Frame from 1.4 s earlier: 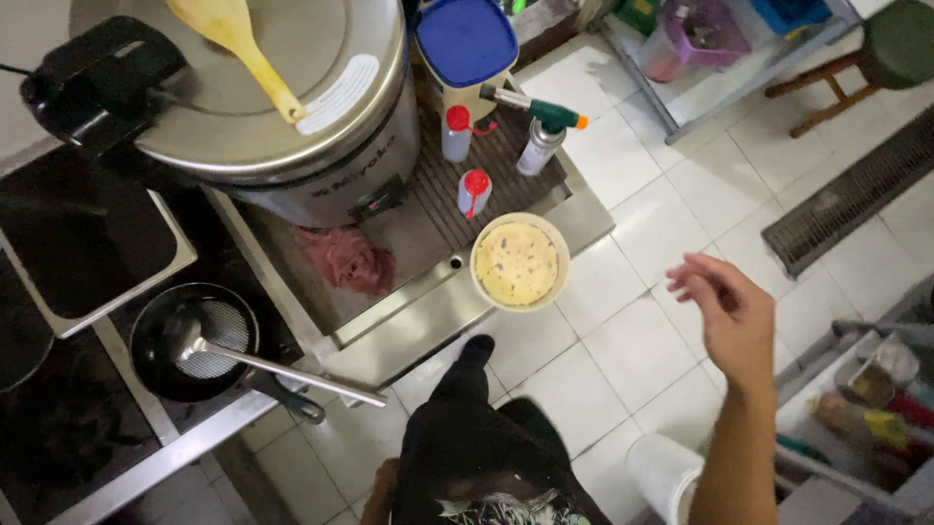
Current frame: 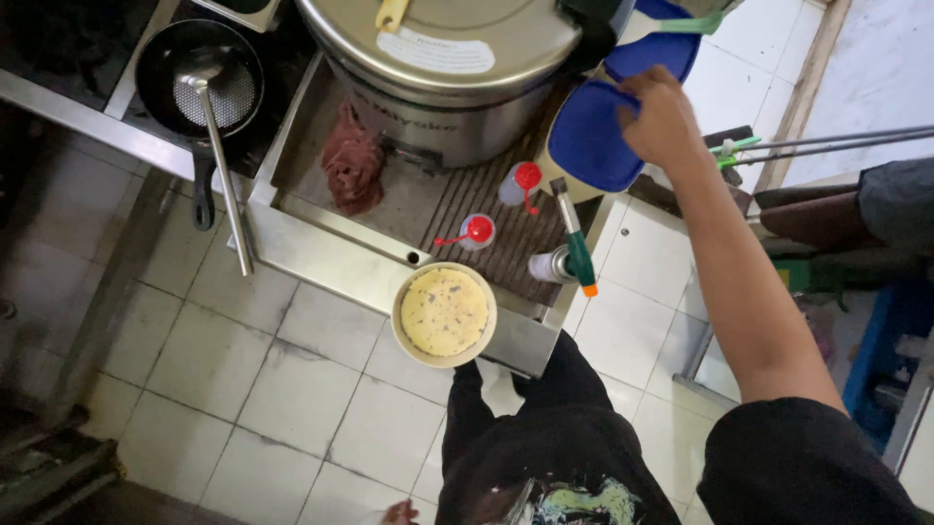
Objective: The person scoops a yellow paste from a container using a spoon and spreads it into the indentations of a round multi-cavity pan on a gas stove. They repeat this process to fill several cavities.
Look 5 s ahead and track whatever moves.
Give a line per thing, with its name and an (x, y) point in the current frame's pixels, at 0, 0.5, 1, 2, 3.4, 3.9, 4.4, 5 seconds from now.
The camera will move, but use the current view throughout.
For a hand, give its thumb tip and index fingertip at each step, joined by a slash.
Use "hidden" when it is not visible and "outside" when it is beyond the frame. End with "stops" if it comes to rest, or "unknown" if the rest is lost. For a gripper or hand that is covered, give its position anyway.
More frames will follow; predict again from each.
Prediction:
white rice paddle with green handle: (660, 25) (660, 25) (650, 12) outside stops
blue plastic container lid: (652, 52) (652, 52) (652, 52) (671, 16) (603, 121) stops
metal spoon: hidden hidden hidden hidden hidden hidden (670, 8) outside
right hand: (623, 109)/(624, 82) (711, 39)/(708, 59) (690, 25)/(693, 6) (667, 26)/(628, 19) (704, 44)/(701, 38) (619, 44)/(609, 48) (666, 6)/(655, 8) outside

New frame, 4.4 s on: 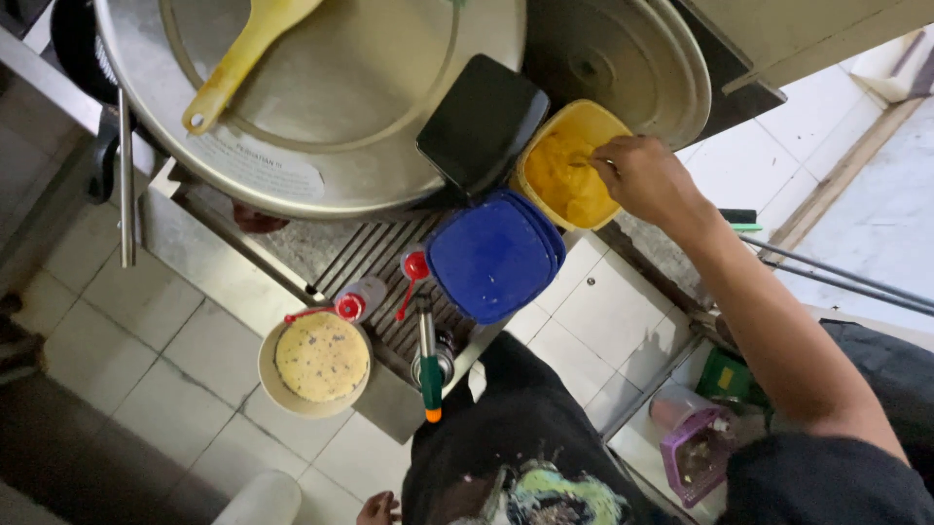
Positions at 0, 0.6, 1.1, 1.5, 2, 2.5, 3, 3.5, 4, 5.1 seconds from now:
metal spoon: (598, 162) (619, 143) (762, 122) (841, 103) (845, 104) (773, 130) (669, 137) (677, 163) (672, 140) (684, 129)
clear plastic bag of yellow paste: (563, 172) (563, 172) (567, 166) (568, 164) (585, 157) (590, 147) (585, 143) (580, 148) (594, 144) (588, 149)
left hand: (389, 486)/(391, 491) (469, 456)/(463, 475) (614, 188)/(593, 190) (598, 181)/(583, 187) (596, 156)/(590, 166) (598, 141)/(593, 166) (602, 155)/(576, 122) (577, 156)/(573, 160) (605, 163)/(571, 124) (578, 168)/(580, 170)
right hand: (590, 161)/(588, 153) (631, 141)/(625, 140) (799, 114)/(794, 127) (895, 91)/(877, 103) (927, 89)/(895, 108) (810, 121)/(797, 122) (682, 138)/(674, 136) (694, 166)/(682, 170) (689, 141)/(678, 138) (685, 129)/(672, 126)

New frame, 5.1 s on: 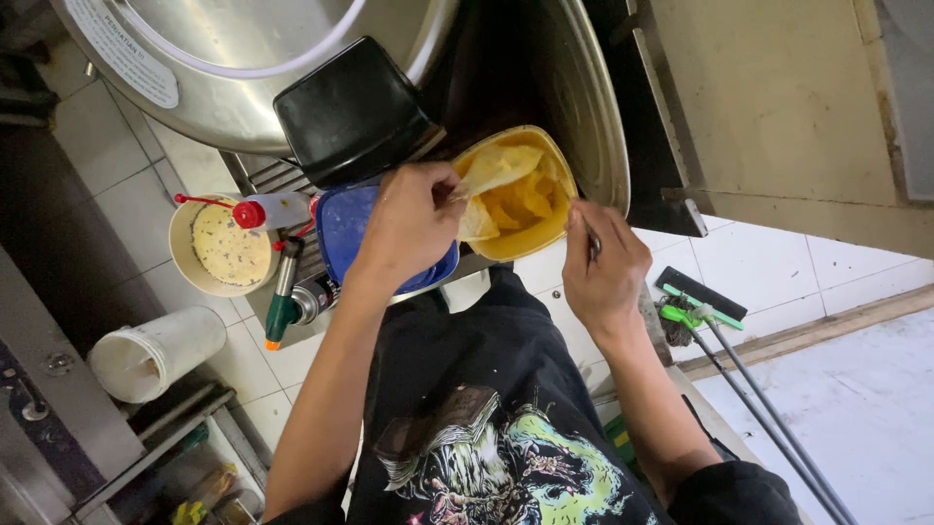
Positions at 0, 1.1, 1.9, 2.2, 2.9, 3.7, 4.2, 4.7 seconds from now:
metal spoon: (575, 213) (506, 214) (590, 241) (604, 240) (564, 249) (617, 266) (291, 405) outside
clear plastic bag of yellow paste: (493, 184) (467, 202) (458, 218) (457, 221) (450, 215) (503, 170) (503, 170) hidden
left hand: (463, 200)/(467, 201) (431, 197)/(438, 193) (385, 227)/(399, 232) (380, 219)/(401, 218) (401, 202)/(419, 203) (439, 243)/(461, 216) (77, 469)/(55, 408) outside
right hand: (575, 213)/(566, 204) (511, 215)/(507, 226) (644, 247)/(617, 242) (664, 256)/(636, 248) (607, 248)/(581, 243) (689, 285)/(661, 276) (292, 380)/(271, 396) outside

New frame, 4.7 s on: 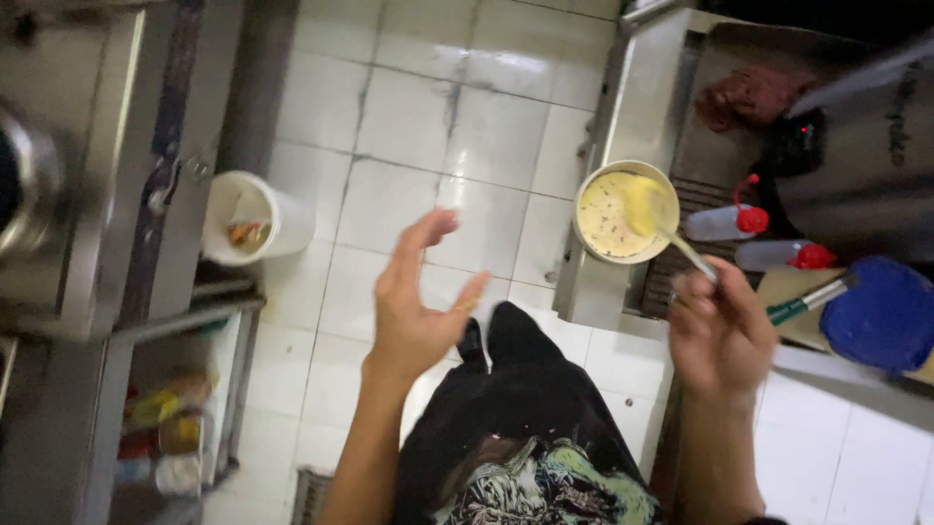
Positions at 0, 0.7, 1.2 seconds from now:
metal spoon: (680, 245) outside outside
right hand: (729, 281)/(705, 266) outside outside

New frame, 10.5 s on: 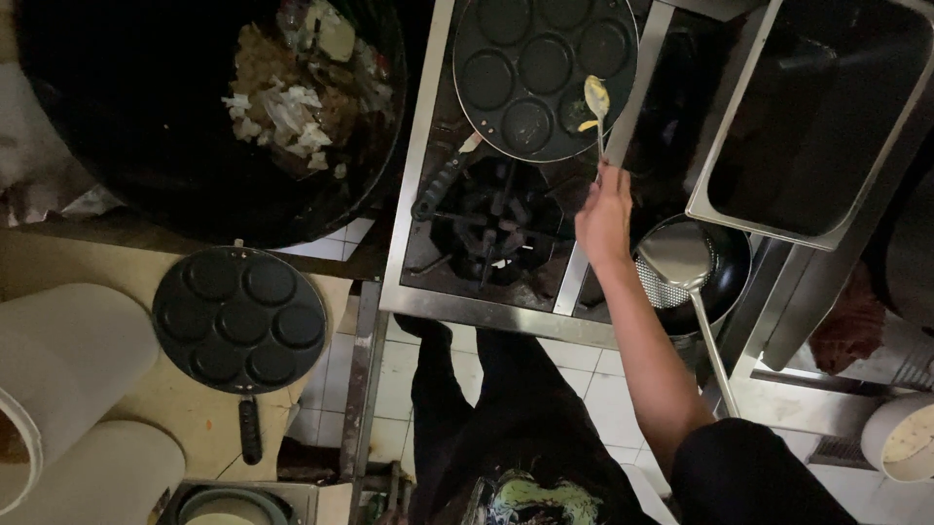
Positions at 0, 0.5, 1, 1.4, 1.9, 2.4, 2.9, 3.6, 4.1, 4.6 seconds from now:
metal spoon: (600, 137) (621, 111) (625, 54) (626, 57) (622, 42) (633, 61) (566, 95) (539, 146) (559, 147) (566, 103)
right hand: (599, 185)/(600, 167) (636, 152)/(635, 136) (645, 89)/(628, 88) (654, 83)/(635, 92) (643, 70)/(638, 74) (650, 101)/(643, 99) (584, 156)/(588, 137) (543, 199)/(543, 183) (584, 186)/(576, 174) (599, 128)/(590, 131)

